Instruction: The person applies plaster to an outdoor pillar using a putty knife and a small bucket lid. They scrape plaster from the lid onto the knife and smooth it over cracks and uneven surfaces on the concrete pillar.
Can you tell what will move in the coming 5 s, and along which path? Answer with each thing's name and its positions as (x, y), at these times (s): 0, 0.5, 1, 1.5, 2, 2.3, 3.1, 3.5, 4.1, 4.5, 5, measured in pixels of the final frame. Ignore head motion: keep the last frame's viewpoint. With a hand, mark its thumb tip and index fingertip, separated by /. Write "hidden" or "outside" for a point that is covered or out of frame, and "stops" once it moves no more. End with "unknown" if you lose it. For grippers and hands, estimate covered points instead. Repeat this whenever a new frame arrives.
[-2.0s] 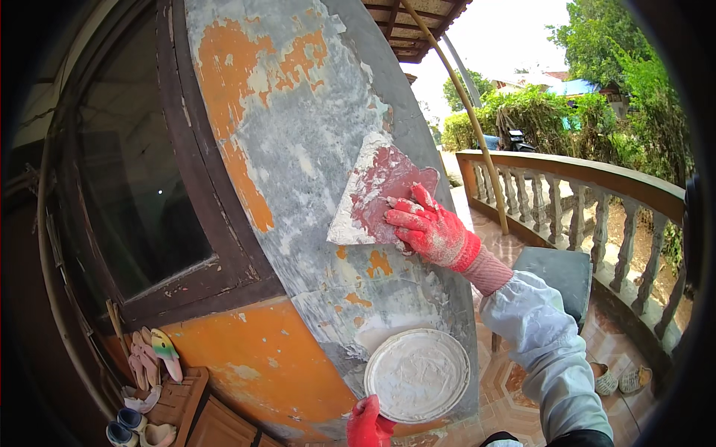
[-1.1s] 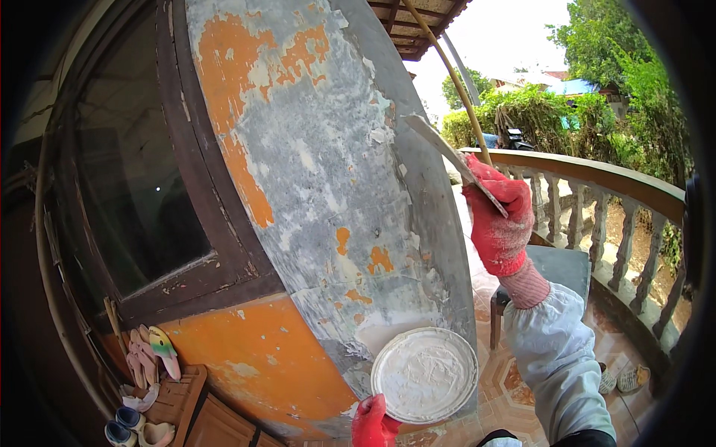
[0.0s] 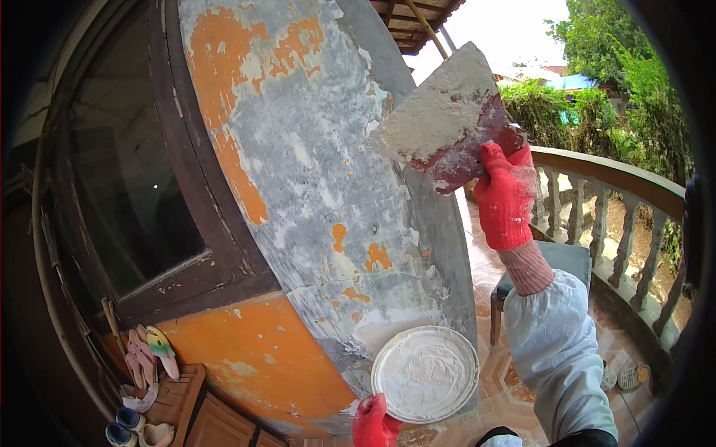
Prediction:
wide red putty knife: (450, 121) (429, 127) (437, 106) (383, 129) (388, 133) (385, 94) (406, 251) (393, 256) (399, 269) (390, 273) (410, 264)
round white bucket lid with plaster: (425, 374) (426, 374) (416, 380) (410, 380) (399, 381) (402, 380) (397, 387) (381, 393) (377, 392) (372, 392) (377, 393)
left hand: (378, 402)/(386, 401) (382, 404)/(385, 401) (370, 407)/(374, 409) (363, 402)/(369, 406) (355, 403)/(359, 406) (357, 401)/(361, 404) (354, 413)/(358, 407) (342, 419)/(341, 414) (336, 416)/(339, 412) stops
right hand: (484, 156)/(485, 140) (458, 140)/(465, 142) (479, 110)/(478, 107) (384, 96)/(371, 77) (390, 99)/(376, 85) (391, 65)/(374, 43) (423, 219)/(427, 208) (415, 232)/(421, 223) (420, 244)/(428, 233) (408, 248)/(413, 239) (425, 232)/(431, 221)

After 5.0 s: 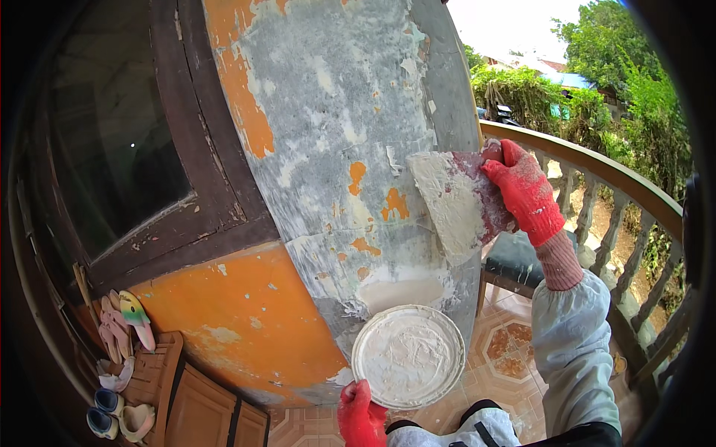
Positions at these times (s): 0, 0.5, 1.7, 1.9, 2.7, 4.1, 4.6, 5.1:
wide red putty knife: (461, 200) (461, 138) (480, 179) (471, 161) (483, 173) (480, 181) (478, 191) (488, 196)
round white bucket lid with plaster: (408, 358) (405, 355) (404, 353) (406, 350) (432, 336) (430, 342) (428, 344) (435, 340)
left hand: (360, 388)/(364, 384) (359, 386)/(361, 382) (359, 383)/(361, 379) (361, 380)/(364, 377) (391, 366)/(391, 362) (388, 372)/(390, 369) (383, 372)/(387, 371) (392, 368)/(394, 366)
right hand: (484, 164)/(486, 155) (472, 98)/(473, 86) (502, 150)/(501, 139) (511, 199)/(496, 174) (488, 230)/(470, 216) (501, 168)/(499, 150) (500, 174)/(499, 155) (503, 165)/(501, 152)

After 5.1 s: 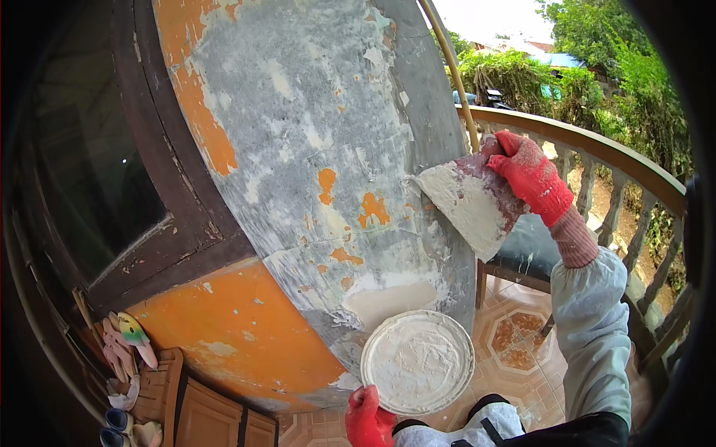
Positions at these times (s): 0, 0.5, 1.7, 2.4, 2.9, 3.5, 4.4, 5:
wide red putty knife: (473, 200) (465, 197) (477, 224) (473, 379) (481, 413) (514, 412) (491, 385) (471, 399)
round white bucket lid with plaster: (417, 363) (418, 360) (405, 385) (416, 406) (422, 408) (408, 417) (433, 416) (425, 407)
left hand: (372, 393)/(374, 391) (373, 391)/(376, 389) (363, 416)/(366, 410) (383, 436)/(384, 431) (391, 436)/(391, 428) outside/(385, 438) (419, 445)/(416, 439) (412, 438)/(410, 429)
right hand: (489, 163)/(487, 147) (484, 164)/(485, 152) (515, 200)/(517, 179) (493, 352)/(486, 351) (492, 385)/(489, 385) (528, 392)/(523, 394) (506, 402)/(506, 388) (482, 423)/(476, 411)

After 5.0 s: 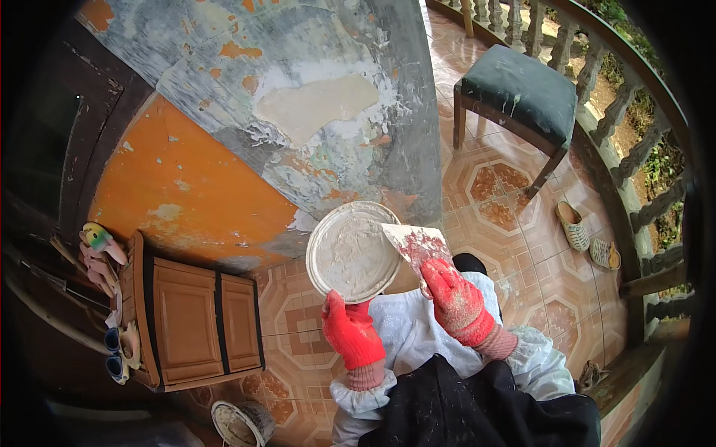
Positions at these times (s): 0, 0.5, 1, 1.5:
wide red putty knife: (418, 247) (436, 218) (363, 217) (291, 245)
round white bucket lid with plaster: (354, 251) (327, 260) (327, 272) (342, 290)
left hand: (331, 299)/(335, 284) (302, 308)/(306, 297) (301, 318)/(305, 312) (313, 329)/(313, 319)
right hand: (434, 291)/(424, 268) (475, 229)/(459, 200) (403, 191)/(338, 166) (316, 214)/(262, 213)

